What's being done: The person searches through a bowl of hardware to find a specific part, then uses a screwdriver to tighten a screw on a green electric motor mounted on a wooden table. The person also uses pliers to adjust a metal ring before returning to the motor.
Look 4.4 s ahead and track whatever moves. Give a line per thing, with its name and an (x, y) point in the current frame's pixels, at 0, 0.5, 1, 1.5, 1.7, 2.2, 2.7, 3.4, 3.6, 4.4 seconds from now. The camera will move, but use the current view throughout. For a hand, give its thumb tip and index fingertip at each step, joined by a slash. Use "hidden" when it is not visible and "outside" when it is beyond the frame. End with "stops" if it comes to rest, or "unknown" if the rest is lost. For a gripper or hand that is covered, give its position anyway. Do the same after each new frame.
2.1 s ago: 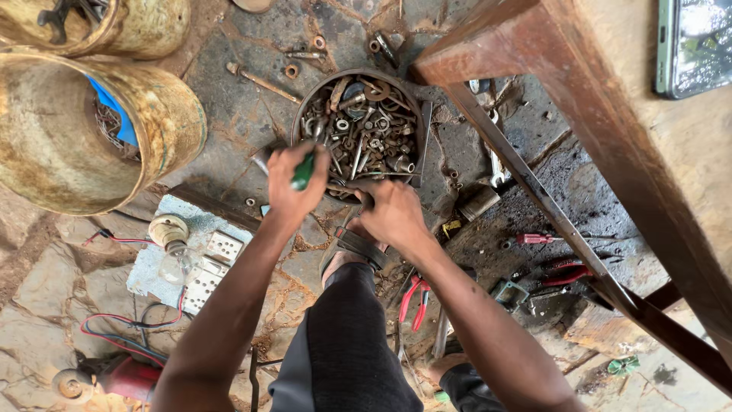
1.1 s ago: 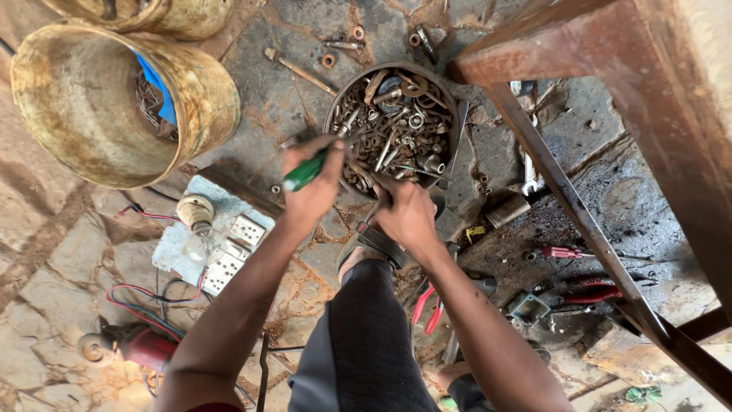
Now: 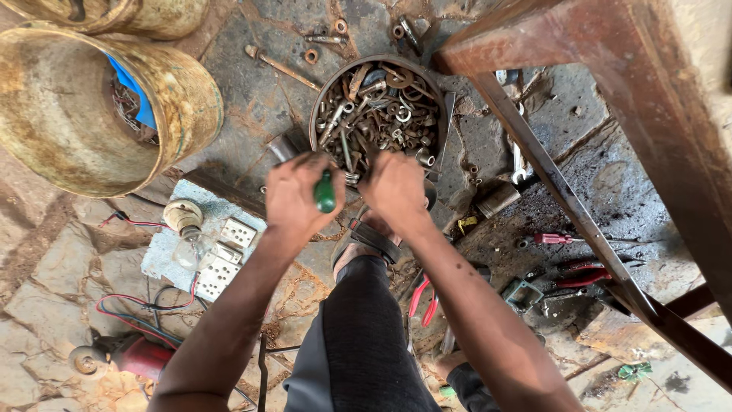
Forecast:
green-handled screwdriver: (325, 180) (366, 187) (336, 202) (337, 201) (362, 196) (323, 197) (334, 191) (356, 202) (348, 207) (320, 208)
rusty metal rod: (368, 154) (374, 146) (380, 138) (389, 183) (393, 181) (396, 153) (379, 181) (403, 157) (393, 147) (365, 177)
left hand: (330, 165)/(329, 166) (375, 184)/(362, 172) (345, 198)/(335, 180) (347, 191)/(348, 195) (372, 190)/(370, 187) (333, 195)/(325, 180) (348, 183)/(347, 185) (366, 194)/(357, 181) (361, 202)/(346, 185) (327, 194)/(330, 197)
right hand: (377, 174)/(382, 163) (388, 212)/(377, 201) (386, 170)/(390, 149) (402, 201)/(410, 184) (409, 200)/(395, 174) (392, 183)/(404, 171) (380, 187)/(373, 179) (413, 178)/(412, 158) (397, 184)/(403, 157) (377, 196)/(374, 171)

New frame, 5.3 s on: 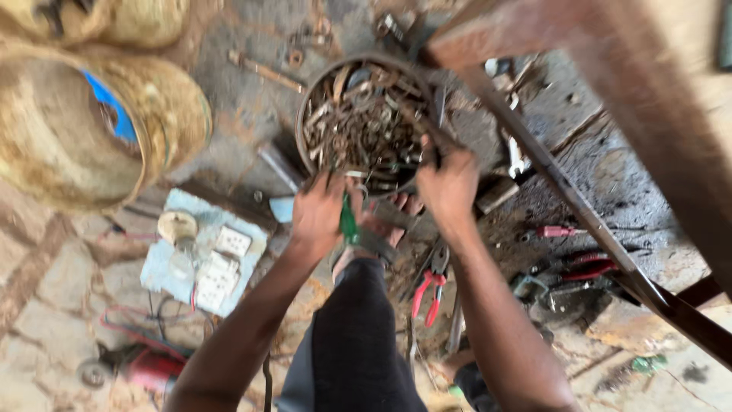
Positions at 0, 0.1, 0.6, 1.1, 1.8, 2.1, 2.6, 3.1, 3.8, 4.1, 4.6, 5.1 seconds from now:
green-handled screwdriver: (345, 200) (336, 203) (313, 184) (343, 166) (356, 148) (334, 161) (322, 165) (303, 176) (362, 177) (344, 184) (312, 191) (360, 180)
rusty metal rod: (423, 126) (413, 120) (367, 96) (371, 175) (375, 186) (388, 161) (412, 118) (361, 120) (433, 161) (396, 140) (388, 154) (386, 187)
left hand: (357, 209)/(341, 179) (347, 195)/(341, 176) (321, 171)/(321, 176) (354, 149)/(352, 156) (364, 139)/(358, 134) (345, 149)/(336, 136) (330, 154)/(329, 159) (318, 154)/(321, 161) (368, 168)/(363, 159) (350, 172)/(349, 161) (321, 175)/(325, 177) (373, 177)/(367, 177)
right hand: (423, 141)/(424, 130) (418, 148)/(416, 121) (366, 148)/(385, 136) (370, 189)/(366, 167) (370, 197)/(370, 178) (385, 201)/(384, 193) (412, 137)/(413, 119) (366, 154)/(375, 140) (437, 176)/(431, 159) (400, 161)/(397, 146) (400, 169)/(384, 152) (386, 211)/(382, 185)

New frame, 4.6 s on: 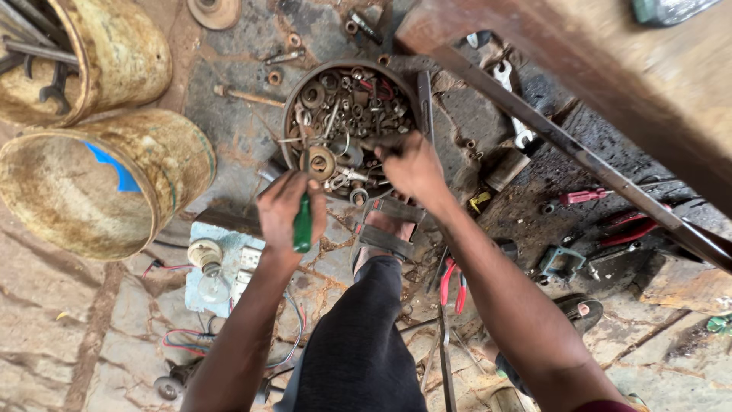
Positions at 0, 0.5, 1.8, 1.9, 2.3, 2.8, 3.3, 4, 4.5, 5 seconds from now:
green-handled screwdriver: (304, 197) (351, 177) (306, 197) (303, 197) (283, 197) (295, 180) (302, 184) (308, 157) (278, 155) (335, 178)
rusty metal rod: (377, 144) (381, 179) (363, 136) (362, 131) (344, 138) (350, 197) (368, 148) (405, 132) (379, 144) (365, 131)
large flat metal washer: (347, 151) hidden (344, 112) (344, 109) (307, 111) (289, 128) stops
rusty round metal hub: (318, 162) (318, 162) (318, 162) (318, 162) (318, 162) (318, 162) (327, 140) (339, 118) (349, 86) (349, 86)
left hand: (310, 180)/(315, 181) (363, 171)/(358, 172) (311, 182)/(317, 186) (308, 181)/(314, 185) (290, 177)/(298, 184) (305, 157)/(309, 165) (309, 168)/(315, 177) (329, 144)/(328, 147) (289, 133)/(295, 146) (346, 171)/(348, 168)
right hand: (392, 158)/(374, 143) (385, 203)/(378, 177) (371, 145)/(369, 132) (365, 135)/(363, 124) (349, 149)/(345, 130) (345, 203)/(340, 184) (392, 170)/(377, 145) (418, 142)/(407, 131) (386, 176)/(398, 169) (378, 135)/(375, 126)

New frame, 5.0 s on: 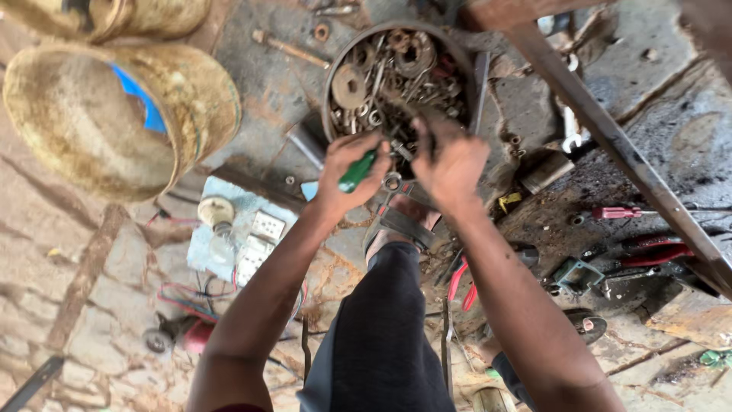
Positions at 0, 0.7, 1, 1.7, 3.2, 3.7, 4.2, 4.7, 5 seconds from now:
green-handled screwdriver: (371, 158) (374, 192) (367, 197) (362, 198) (379, 154) (365, 177) (340, 181) (382, 162) (369, 173)
rusty metal rod: (409, 112) (451, 136) (440, 110) (421, 103) (420, 157) (446, 87) (412, 144) (435, 153) (416, 115)
rusty round metal hub: (413, 53) (413, 53) (413, 53) (413, 53) (413, 53) (414, 59) (380, 140) (378, 146) (376, 151)
left hand: (384, 151)/(386, 148) (385, 192)/(380, 175) (376, 194)/(371, 174) (369, 189)/(369, 180) (391, 140)/(389, 148) (376, 162)/(376, 157) (355, 157)/(357, 170) (379, 160)/(378, 138) (376, 163)/(374, 157)
right hand: (424, 119)/(421, 109) (468, 148)/(469, 138) (446, 118)/(446, 114) (415, 134)/(428, 106) (413, 171)/(412, 156) (455, 112)/(455, 90) (422, 164)/(433, 149) (443, 160)/(434, 154) (420, 132)/(418, 112)

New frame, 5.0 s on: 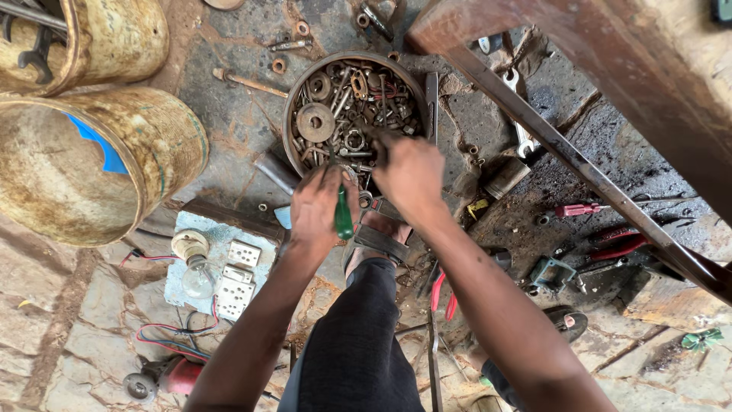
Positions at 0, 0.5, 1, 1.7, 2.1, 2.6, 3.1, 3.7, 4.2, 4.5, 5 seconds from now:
green-handled screwdriver: (340, 192) (330, 197) (326, 193) (302, 185) (298, 186) (300, 190) (311, 199) (303, 181) hidden outside outside
rusty metal rod: (375, 135) (389, 107) (388, 99) hidden hidden hidden (380, 115) (380, 115) hidden hidden hidden
small thin screw: hidden hidden hidden hidden hidden hidden (396, 152) (491, 260) (727, 388) outside outside
left hand: (346, 182)/(344, 176) (333, 180)/(332, 179) (330, 178)/(331, 172) (308, 163)/(311, 164) (305, 165)/(314, 170) (306, 171)/(310, 177) (321, 179)/(323, 183) (335, 184)/(319, 157) unknown
right hand: (384, 149)/(380, 130) (397, 128)/(395, 115) (396, 120)/(394, 95) (342, 145)/(362, 131) (354, 129)/(363, 125) (348, 132)/(361, 127) (417, 158)/(411, 155) (521, 273)/(505, 255) outside outside outside

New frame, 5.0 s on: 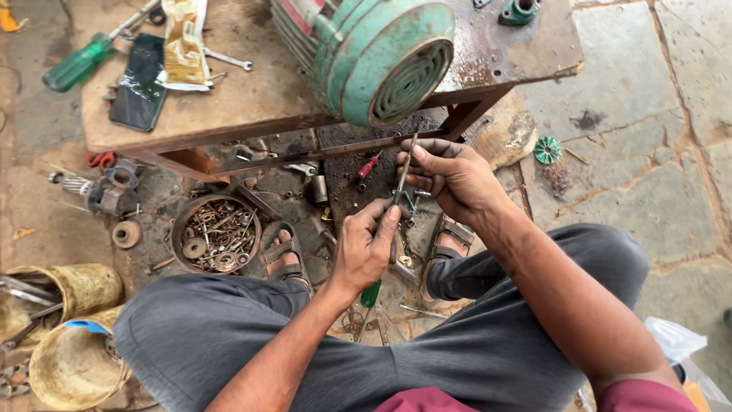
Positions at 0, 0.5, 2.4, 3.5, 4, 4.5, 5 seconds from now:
green-handled screwdriver: (387, 229) (378, 231) (424, 216) (367, 208) stops
small thin screw: (414, 140) (397, 138) hidden hidden hidden hidden hidden
left hand: (397, 209)/(405, 216) (380, 207)/(401, 216) (430, 171)/(436, 178) (357, 176)/(375, 186) stops
right hand: (419, 147)/(407, 144) (402, 146)/(393, 141) (486, 131)/(483, 129) (390, 111)/(390, 119) (392, 115)/(395, 118) (392, 120)/(393, 126) (394, 117)/(396, 125)

